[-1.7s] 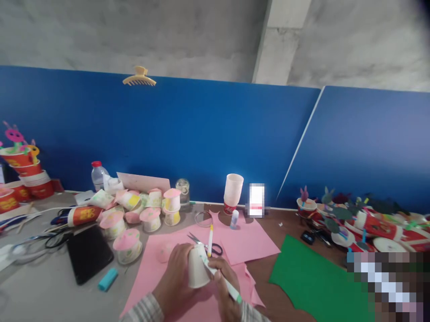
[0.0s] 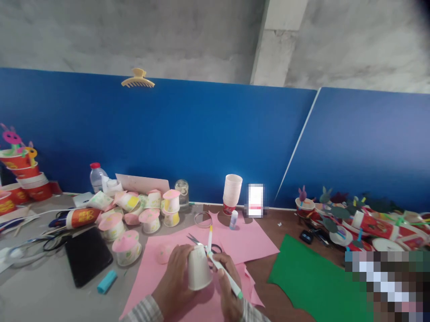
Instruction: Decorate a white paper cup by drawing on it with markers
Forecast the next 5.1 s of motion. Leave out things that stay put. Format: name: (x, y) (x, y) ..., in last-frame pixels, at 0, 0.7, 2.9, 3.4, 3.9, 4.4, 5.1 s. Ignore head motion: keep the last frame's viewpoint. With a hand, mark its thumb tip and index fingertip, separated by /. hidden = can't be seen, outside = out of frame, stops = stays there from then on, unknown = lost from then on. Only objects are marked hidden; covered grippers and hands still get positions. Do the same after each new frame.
white marker with green ends: (226, 277) (218, 272) (218, 291) (217, 291) (220, 286) (222, 282) (217, 295)
left hand: (204, 282)/(197, 249) (203, 290)/(185, 244) (195, 273)/(198, 250) stops
right hand: (223, 269)/(213, 260) (205, 274)/(212, 250) (209, 284)/(200, 270) (207, 282)/(199, 269) unknown

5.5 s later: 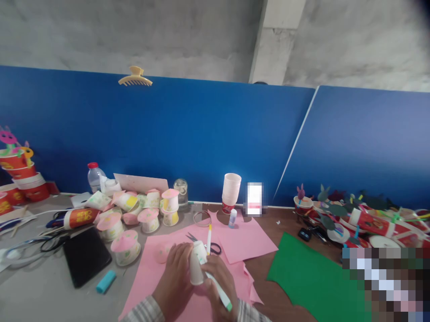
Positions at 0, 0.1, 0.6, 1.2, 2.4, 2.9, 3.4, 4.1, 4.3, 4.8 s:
white marker with green ends: (218, 291) (221, 288) (218, 291) (222, 289) (214, 273) (214, 284) (215, 298) (212, 290) stops
left hand: (196, 272)/(197, 249) (196, 272)/(197, 249) (197, 272)/(197, 249) (197, 272)/(196, 248) (202, 283)/(194, 250) (203, 283)/(195, 248) (202, 281)/(187, 244) (199, 277)/(189, 244) stops
right hand: (209, 280)/(202, 269) (211, 277)/(203, 268) (208, 279)/(201, 270) (212, 278)/(203, 268) (199, 279)/(209, 255) unknown

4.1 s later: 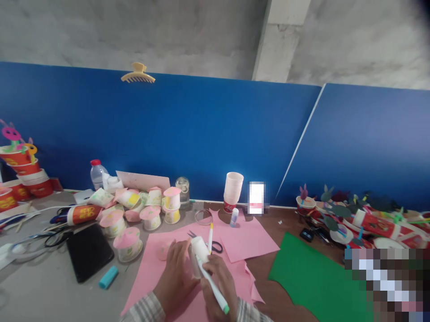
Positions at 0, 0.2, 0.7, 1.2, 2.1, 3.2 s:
white marker with green ends: (214, 288) (215, 288) (216, 288) (217, 289) (219, 291) (220, 278)

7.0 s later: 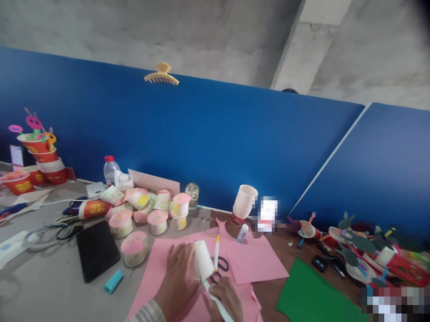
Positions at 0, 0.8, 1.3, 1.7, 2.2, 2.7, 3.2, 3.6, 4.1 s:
white paper cup: (203, 259) (202, 259) (201, 258) (198, 257) (188, 246) (197, 253) (201, 276) stops
white marker with green ends: (218, 304) (221, 302) (229, 278) (226, 276) (223, 273) (221, 274) (223, 276) (226, 277) outside
left hand: (202, 278)/(193, 246) (202, 277)/(192, 245) (203, 276)/(190, 244) (203, 272)/(189, 241) (186, 261)/(176, 237) (197, 278)/(189, 243) (183, 262)/(184, 248) (184, 300)/(180, 292) (187, 287)/(185, 290)
right hand: (208, 295)/(207, 298) (215, 292)/(211, 288) (219, 278)/(224, 261) unknown

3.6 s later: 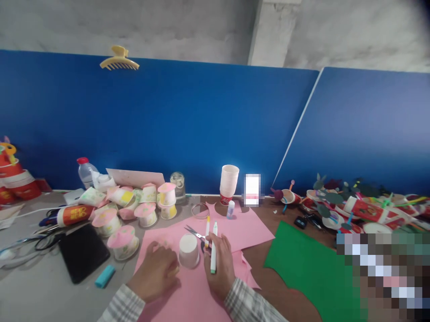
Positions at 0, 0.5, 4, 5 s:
white marker with green ends: (214, 249) (209, 287) (217, 230) (214, 231)
left hand: (178, 278)/(173, 272) (174, 262)/(175, 266) (196, 270)/(180, 233) (195, 266)/(178, 232)
right hand: (207, 252)/(207, 235) (199, 295)/(193, 276) (219, 244)/(213, 222) (201, 249)/(192, 245)

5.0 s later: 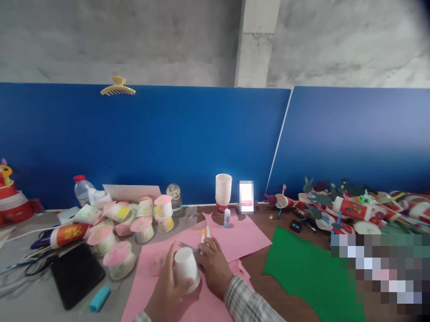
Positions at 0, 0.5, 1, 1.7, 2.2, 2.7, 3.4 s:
white paper cup: (186, 268) (187, 271) (182, 267) (176, 261) (172, 260) stops
white marker with yellow ends: (203, 236) (209, 247) (203, 248) (205, 272) (203, 271) (205, 276) (208, 283)
right hand: (200, 261)/(190, 257) (219, 244)/(216, 244) (214, 250)/(214, 251) (200, 268)/(196, 271) (201, 265)/(198, 272) unknown

